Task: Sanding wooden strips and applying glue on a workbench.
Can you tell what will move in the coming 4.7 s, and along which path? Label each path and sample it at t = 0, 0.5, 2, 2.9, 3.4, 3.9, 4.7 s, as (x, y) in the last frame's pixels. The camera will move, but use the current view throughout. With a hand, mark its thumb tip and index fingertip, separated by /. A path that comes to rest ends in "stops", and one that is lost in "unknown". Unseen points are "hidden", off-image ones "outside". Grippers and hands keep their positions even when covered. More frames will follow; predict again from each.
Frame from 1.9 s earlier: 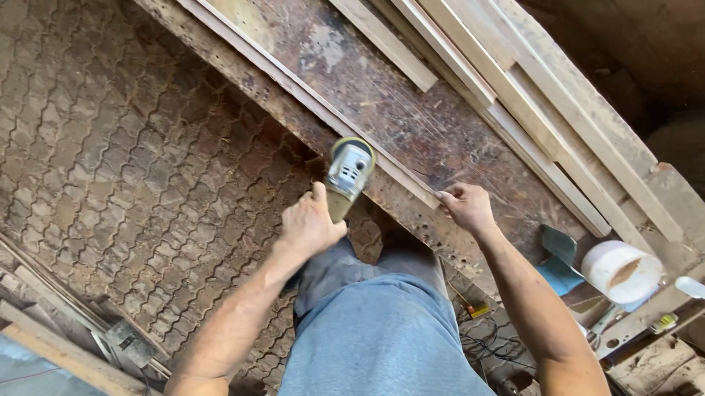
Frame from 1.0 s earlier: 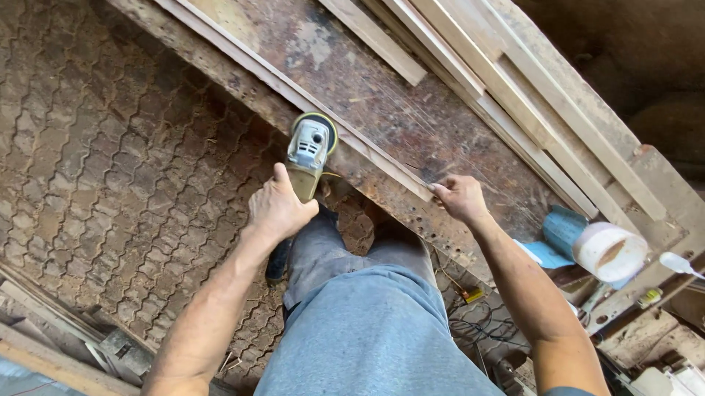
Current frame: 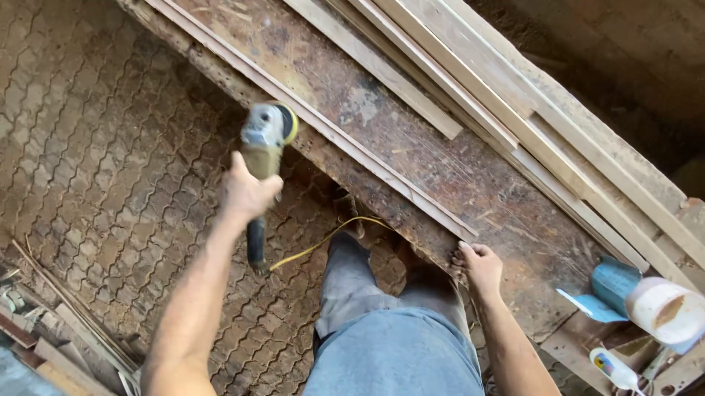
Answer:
corded disc sander with yellow pad: (262, 163) (183, 60) (437, 252) (302, 150) (398, 268) (137, 313) outside
long thin wooden strip: (297, 110) (298, 108) (314, 101) (302, 90) (281, 110) (257, 125) (254, 100)
left hand: (274, 182)/(249, 158) (200, 75)/(171, 52) (421, 272)/(421, 239) (308, 177)/(286, 142) (391, 292)/(379, 260) (152, 328)/(140, 293) outside/(10, 298)
right hand: (464, 241)/(461, 248) (468, 255)/(466, 262) (461, 251)/(470, 261) (461, 255)/(473, 268) (465, 257)/(474, 258) (357, 213)/(370, 184) (366, 201)/(378, 189)

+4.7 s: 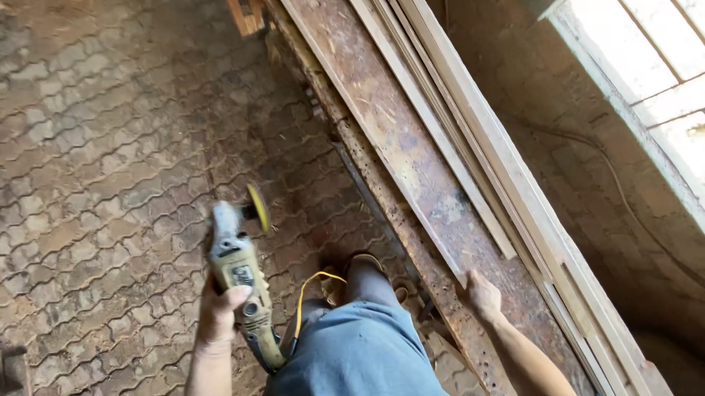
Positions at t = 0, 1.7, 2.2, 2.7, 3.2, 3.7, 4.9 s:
corded disc sander with yellow pad: (240, 279) (274, 92) (272, 87) (223, 55) (231, 10) outside (350, 59)
long thin wooden strip: (394, 178) hidden (403, 181) (404, 163) (390, 139) (384, 146) (394, 144)
left hand: (247, 289)/(248, 257) (277, 86)/(274, 86) (276, 86)/(272, 82) (229, 56)/(227, 54) (238, 9)/(237, 11) outside (333, 61)/(351, 50)

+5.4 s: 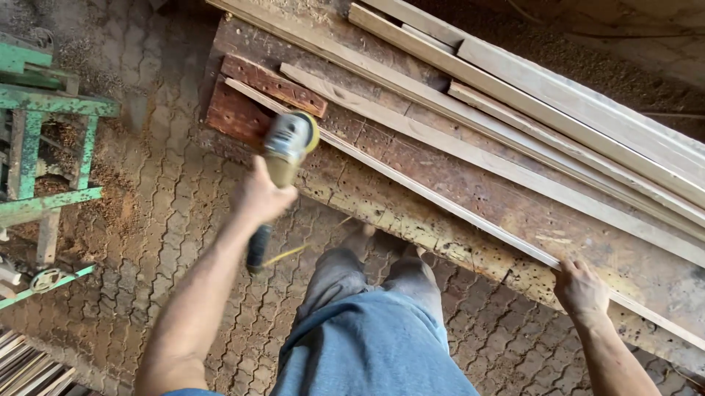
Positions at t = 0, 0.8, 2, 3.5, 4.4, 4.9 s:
corded disc sander with yellow pad: (279, 174) (368, 210) (411, 218) (538, 293) (641, 344) (578, 315)
long thin wooden strip: (518, 244) (544, 252) (554, 259) (590, 273) (570, 247) (588, 266)
left hand: (285, 193)/(265, 165) (375, 227)/(353, 194) (427, 235)/(393, 212) (543, 316)/(518, 278) (639, 365)/(624, 328) (588, 339)/(562, 312)
right hand: (561, 268)/(563, 268) (559, 264)/(568, 266) (679, 332)/(680, 326) (670, 330)/(680, 329) (670, 314)/(677, 315) outside

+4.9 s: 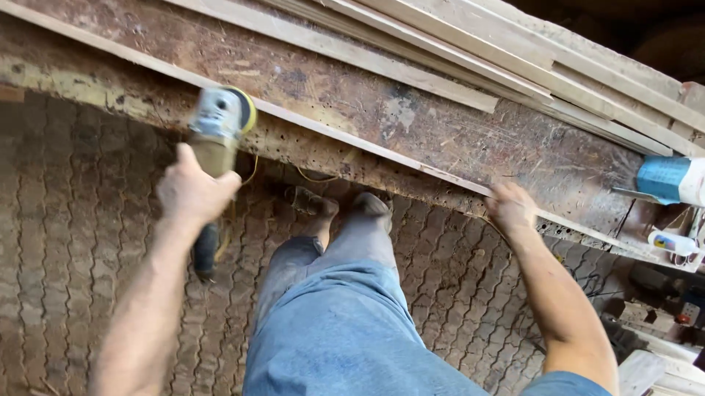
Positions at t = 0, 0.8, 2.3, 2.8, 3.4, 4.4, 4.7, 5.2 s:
corded disc sander with yellow pad: (214, 157) (460, 215) (413, 207) (511, 256) (396, 221) (613, 276) (594, 266) (558, 255)
long thin wooden strip: (352, 141) (360, 142) (354, 138) (371, 161) (390, 153) (511, 193) (570, 199) (521, 188)
left hand: (230, 180)/(202, 160) (459, 238)/(440, 207) (421, 229)/(389, 194) (519, 272)/(490, 252) (413, 236)/(376, 220) (618, 295)/(602, 269) (603, 280)/(585, 265) (568, 264)/(548, 258)
right hand: (494, 195)/(495, 196) (521, 205)/(527, 205) (516, 205)/(523, 207) (547, 222)/(544, 210) (579, 236)/(581, 223) (594, 250)/(597, 246) (617, 260)/(636, 243) (624, 260)/(629, 249)

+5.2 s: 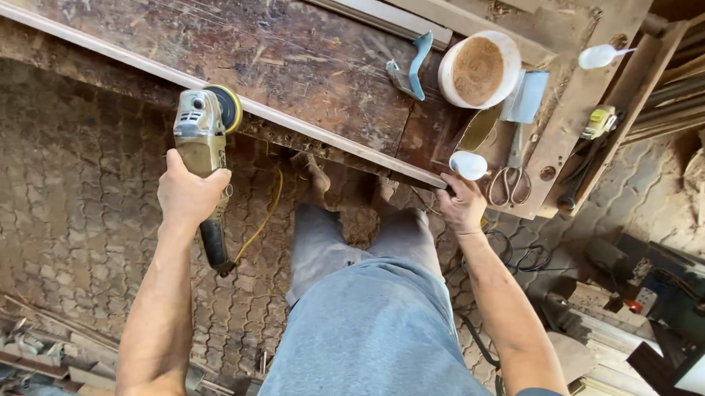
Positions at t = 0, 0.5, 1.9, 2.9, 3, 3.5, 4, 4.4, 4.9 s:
corded disc sander with yellow pad: (202, 158) (298, 187) (269, 182) (393, 234) (380, 234) (201, 190) (158, 238) (57, 252) (6, 303)
long thin wooden strip: (193, 84) (253, 102) (229, 101) (223, 103) (219, 111) (211, 116) (188, 84) (182, 44) (182, 44)
left hand: (224, 172)/(188, 162) (311, 209)/(281, 183) (282, 200)/(252, 178) (387, 256)/(373, 226) (377, 260)/(365, 228) (215, 206)/(181, 187) (174, 243)/(158, 233) (73, 258)/(47, 244) outside
right hand: (441, 189)/(446, 173) (439, 186)/(443, 172) (447, 193)/(445, 179) (448, 194)/(446, 181) (445, 197)/(445, 184) (452, 201)/(451, 188) (456, 181)/(457, 188) (344, 208)/(353, 201) (88, 341)/(79, 296)

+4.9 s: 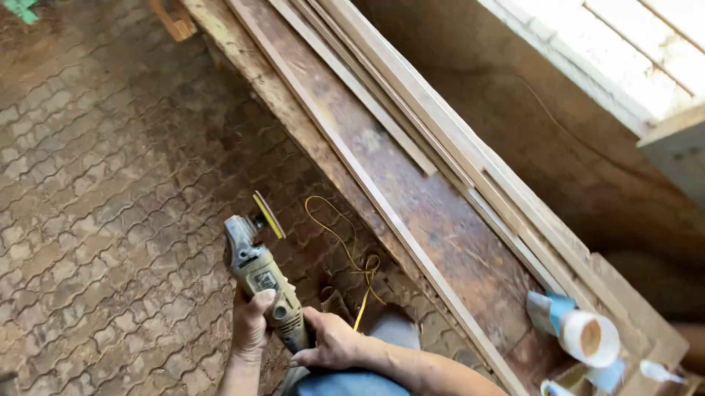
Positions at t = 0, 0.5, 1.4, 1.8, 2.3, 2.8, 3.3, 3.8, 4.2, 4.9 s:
corded disc sander with yellow pad: (268, 286) (173, 253) (80, 62) outside outside outside outside (237, 40) outside (229, 27)
long thin wooden strip: (347, 156) (347, 156) (377, 195) (376, 175) (364, 188) (356, 183) (358, 192) (349, 186) (354, 193) (343, 188)
left hand: (272, 289)/(265, 260) (173, 254)/(180, 239) (79, 57)/(82, 57) outside outside outside outside (227, 45)/(240, 30) outside (220, 31)/(227, 19)
right hand: (295, 362)/(292, 315) (246, 287)/(250, 268) (313, 144)/(331, 141) (306, 112)/(323, 100) (309, 113)/(321, 104) (299, 101)/(314, 99) (303, 106)/(320, 105) (302, 101)/(319, 102) (305, 110)/(325, 112) (300, 101)/(320, 104)

